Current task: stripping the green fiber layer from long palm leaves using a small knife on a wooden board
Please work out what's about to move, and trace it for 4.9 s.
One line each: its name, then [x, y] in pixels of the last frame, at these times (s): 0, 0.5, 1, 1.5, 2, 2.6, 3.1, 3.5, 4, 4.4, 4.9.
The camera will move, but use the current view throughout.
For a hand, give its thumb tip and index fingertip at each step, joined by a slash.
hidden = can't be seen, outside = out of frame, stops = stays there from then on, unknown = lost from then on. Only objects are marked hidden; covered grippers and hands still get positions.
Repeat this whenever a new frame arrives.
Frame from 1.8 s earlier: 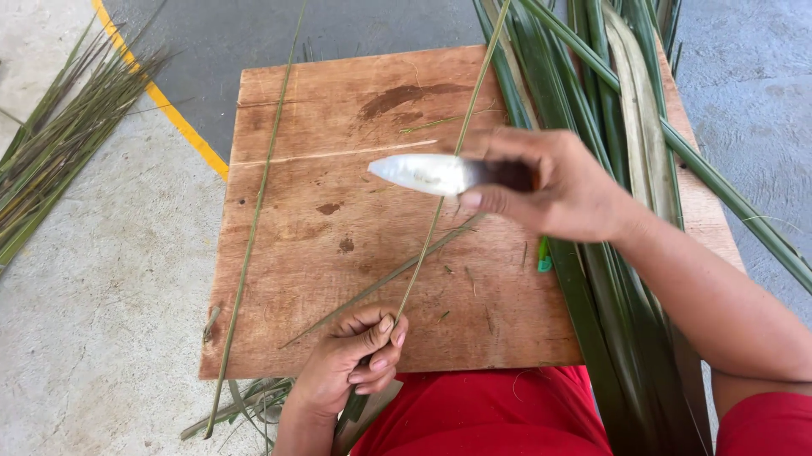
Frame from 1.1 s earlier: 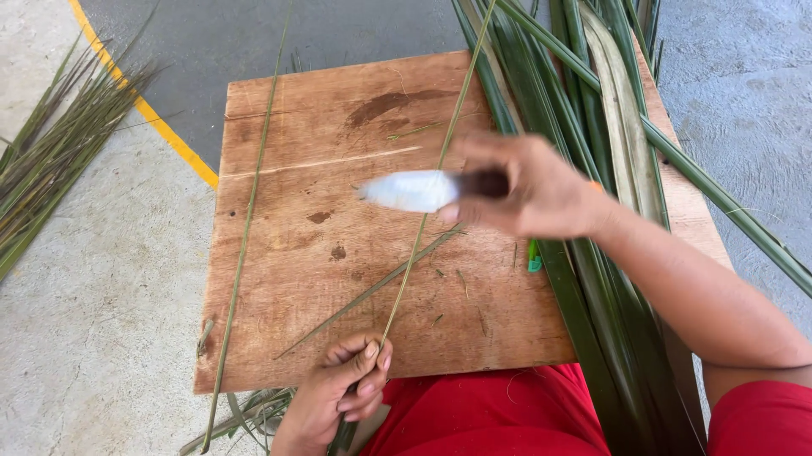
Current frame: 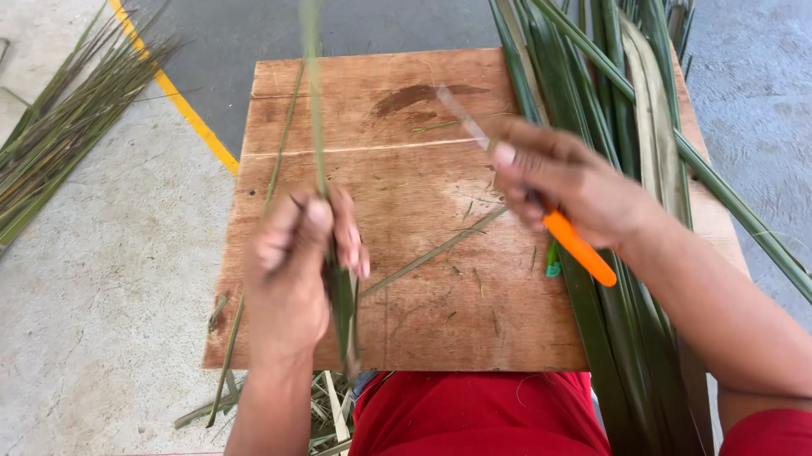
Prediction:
knife with orange handle: [523, 187] [490, 221] [525, 152] [517, 152] [476, 242] [492, 215] [511, 155] [510, 153] [527, 134] [459, 266] [445, 282]
thin palm leaf midrib: [320, 165] [246, 199] [375, 288] [405, 273] [408, 246] [415, 254] [402, 314] [397, 313] [371, 294] [394, 251] [408, 266]
left hand: [318, 213]/[344, 222] [215, 202]/[228, 195] [397, 380]/[437, 374] [399, 290]/[406, 268] [406, 264]/[420, 264] [417, 272]/[423, 250] [399, 342]/[401, 319] [385, 344]/[390, 324] [360, 320]/[381, 316] [384, 277]/[400, 295] [396, 299]/[413, 307]
right hand: [506, 152]/[478, 129] [461, 243]/[446, 204] [492, 170]/[490, 137] [489, 174]/[492, 137] [435, 278]/[451, 202] [439, 232]/[480, 174] [459, 164]/[474, 78] [465, 156]/[463, 117] [500, 123]/[511, 132] [427, 300]/[430, 226] [409, 319]/[426, 262]

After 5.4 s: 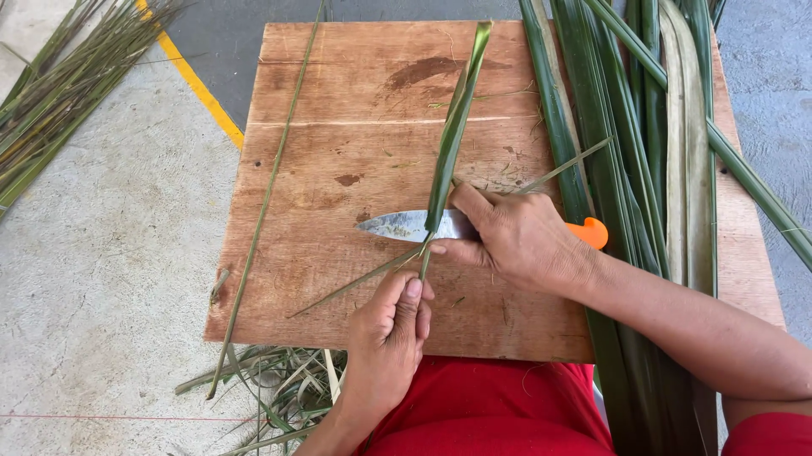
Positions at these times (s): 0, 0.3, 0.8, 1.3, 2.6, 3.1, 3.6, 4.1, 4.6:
knife with orange handle: [482, 228] [511, 162] [526, 152] [496, 190] [507, 175] [506, 218] [504, 204] [513, 201] [534, 167]
thin palm leaf midrib: [422, 269] [420, 295] [406, 326] [409, 250] [403, 239] [408, 256] [434, 259] [453, 246] [455, 250]
left hand: [415, 285]/[434, 298] [407, 324]/[420, 340] [391, 347]/[406, 357] [407, 267]/[420, 244] [404, 253]/[401, 225] [418, 257]/[416, 232] [429, 275]/[439, 261] [466, 242]/[465, 229] [458, 242]/[473, 256]
right hand: [436, 250]/[459, 202] [470, 176]/[501, 132] [473, 172]/[460, 97] [471, 205]/[442, 166] [478, 203]/[471, 115] [473, 227]/[459, 152] [477, 199]/[472, 188] [470, 185]/[481, 211] [506, 132]/[520, 181]

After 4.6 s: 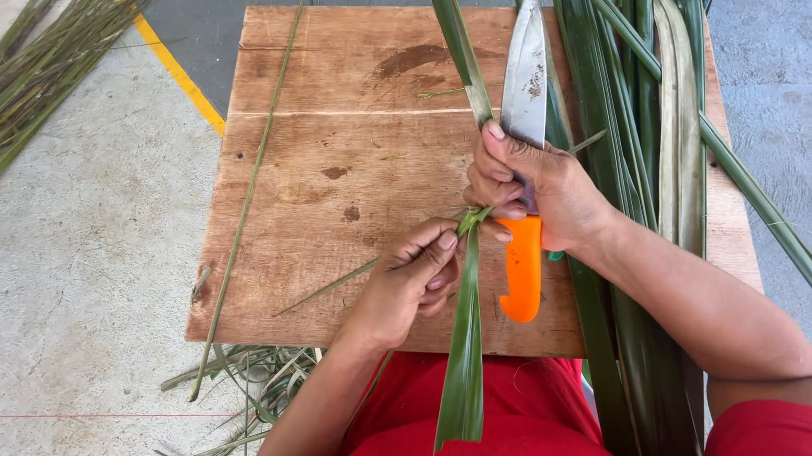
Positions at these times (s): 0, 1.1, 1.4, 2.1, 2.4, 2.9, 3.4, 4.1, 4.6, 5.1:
knife with orange handle: [524, 162] [544, 159] [715, 82] [489, 181] [557, 134] [481, 232] [504, 187] [487, 232] [539, 134] [533, 149]
thin palm leaf midrib: [444, 247] [396, 212] [384, 214] [403, 263] [421, 252] [404, 230] [403, 242] [415, 226] [425, 252] [422, 251]
folded green leaf offcut: hidden [486, 192] [571, 91] [452, 126] stops
left hand: [447, 238]/[463, 252] [408, 193]/[420, 218] [395, 189]/[408, 212] [418, 212]/[433, 217] [416, 262]/[436, 258] [396, 258]/[412, 266] [392, 266]/[415, 275] [398, 265]/[414, 266] [414, 280]/[429, 265] [412, 269]/[432, 259]
right hand: [496, 125]/[510, 176] [537, 118]/[537, 132] [710, 0]/[710, 48] [449, 183]/[451, 156] [486, 121]/[492, 124] [414, 272]/[441, 218] [438, 199]/[481, 162] [417, 265]/[449, 218] [475, 150]/[511, 136] [462, 166]/[493, 141]

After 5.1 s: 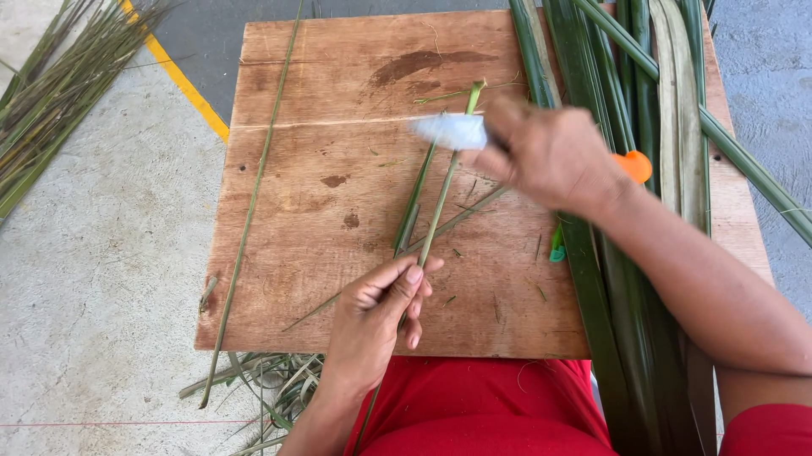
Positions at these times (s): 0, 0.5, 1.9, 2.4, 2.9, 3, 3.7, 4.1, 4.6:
knife with orange handle: [530, 147] [496, 204] [522, 144] [502, 161] [494, 163] [495, 164] [511, 181] [543, 130] [570, 114]
thin palm leaf midrib: [424, 253] [420, 250] [420, 277] [411, 280] [403, 285] [404, 286] [409, 287] stops
left hand: [415, 272]/[434, 261] [398, 270]/[422, 281] [401, 302]/[423, 319] [397, 307]/[418, 318] [388, 315]/[411, 325] [388, 316]/[411, 324] [389, 323]/[410, 341] [394, 310]/[419, 317] [391, 324]/[411, 340]
right hand: [460, 167]/[490, 141] [438, 230]/[465, 191] [464, 159]/[494, 116] [462, 180]/[448, 94] [461, 185]/[449, 141] [461, 184]/[451, 149] [469, 214]/[438, 157] [495, 137]/[482, 64] [523, 119]/[513, 99]

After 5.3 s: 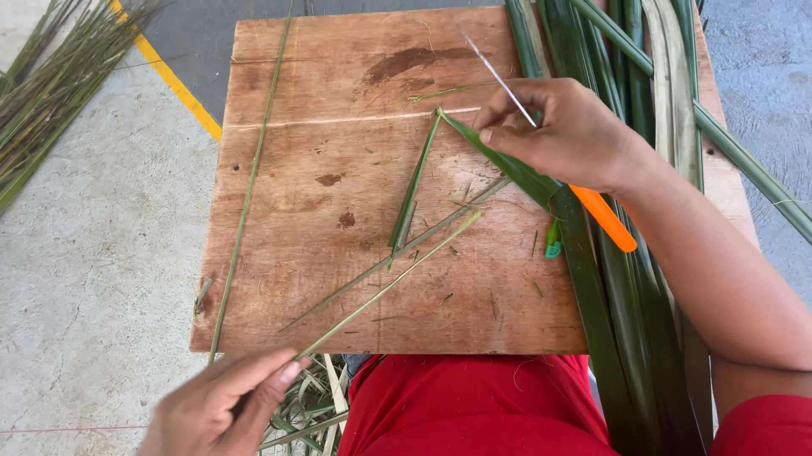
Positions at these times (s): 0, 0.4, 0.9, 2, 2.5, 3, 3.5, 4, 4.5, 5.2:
knife with orange handle: [543, 137] [508, 234] [692, 49] [574, 126] [455, 208] [420, 281] [422, 300] [608, 142] outside outside
thin palm leaf midrib: [343, 323] [320, 281] [624, 74] [510, 95] [371, 150] [315, 200] [331, 199] [256, 187] [273, 172] [266, 197]
folded green leaf offcut: [444, 120] [444, 120] [444, 120] [409, 325] hidden hidden hidden hidden hidden hidden
narrow dull green leaf strip: [441, 224] [441, 224] [441, 224] [438, 292] hidden hidden hidden hidden hidden hidden
long green palm leaf: [709, 127] [709, 127] [709, 127] [709, 127] [709, 127] [709, 127] [709, 127] [709, 127] [709, 127] [770, 103]
left hand: [289, 371]/[298, 349] [319, 297]/[329, 297] [428, 103]/[373, 85] [396, 347]/[407, 307] [309, 446]/[318, 428] [236, 396]/[254, 375] [356, 250]/[374, 237] [250, 321]/[241, 297] [243, 333]/[229, 327] [572, 314]/[572, 266]
right hand: [491, 134]/[492, 124] [461, 275]/[434, 237] [600, 5]/[599, 26] [512, 95]/[511, 112] [397, 197]/[412, 200] [352, 283]/[371, 266] [351, 309]/[368, 297] [550, 136]/[547, 128] [787, 99]/outside outside

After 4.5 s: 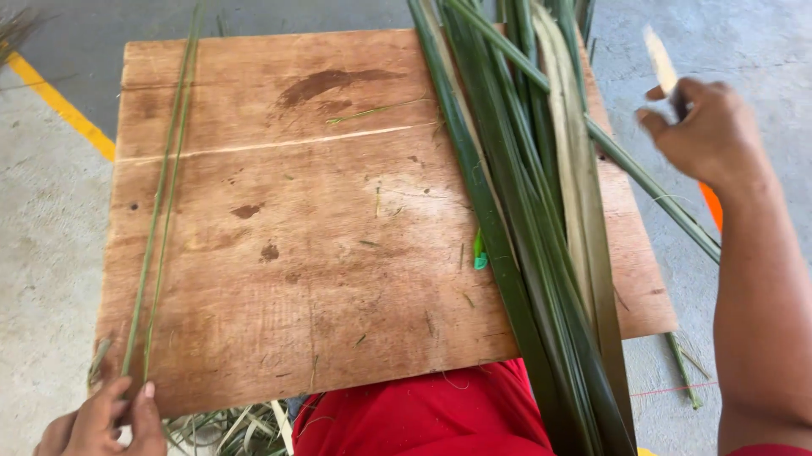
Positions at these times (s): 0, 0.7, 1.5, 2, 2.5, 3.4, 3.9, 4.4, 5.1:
knife with orange handle: [689, 133] [731, 209] hidden hidden hidden [425, 165] [423, 181] [419, 184] [428, 176]
thin palm leaf midrib: [171, 203] [141, 240] stops
long green palm leaf: [609, 147] [630, 120] hidden hidden [351, 83] [376, 125] [362, 139] [362, 160] [319, 145]
left hand: [146, 391]/[127, 387] [494, 323]/[489, 277] [625, 356]/[626, 295] [624, 217]/[593, 147] [346, 268]/[369, 239] [363, 228]/[364, 200] [347, 223]/[357, 233] [350, 225]/[365, 223] [335, 215]/[338, 213]
right hand: [643, 116]/[659, 103] [676, 185]/[691, 192] unknown

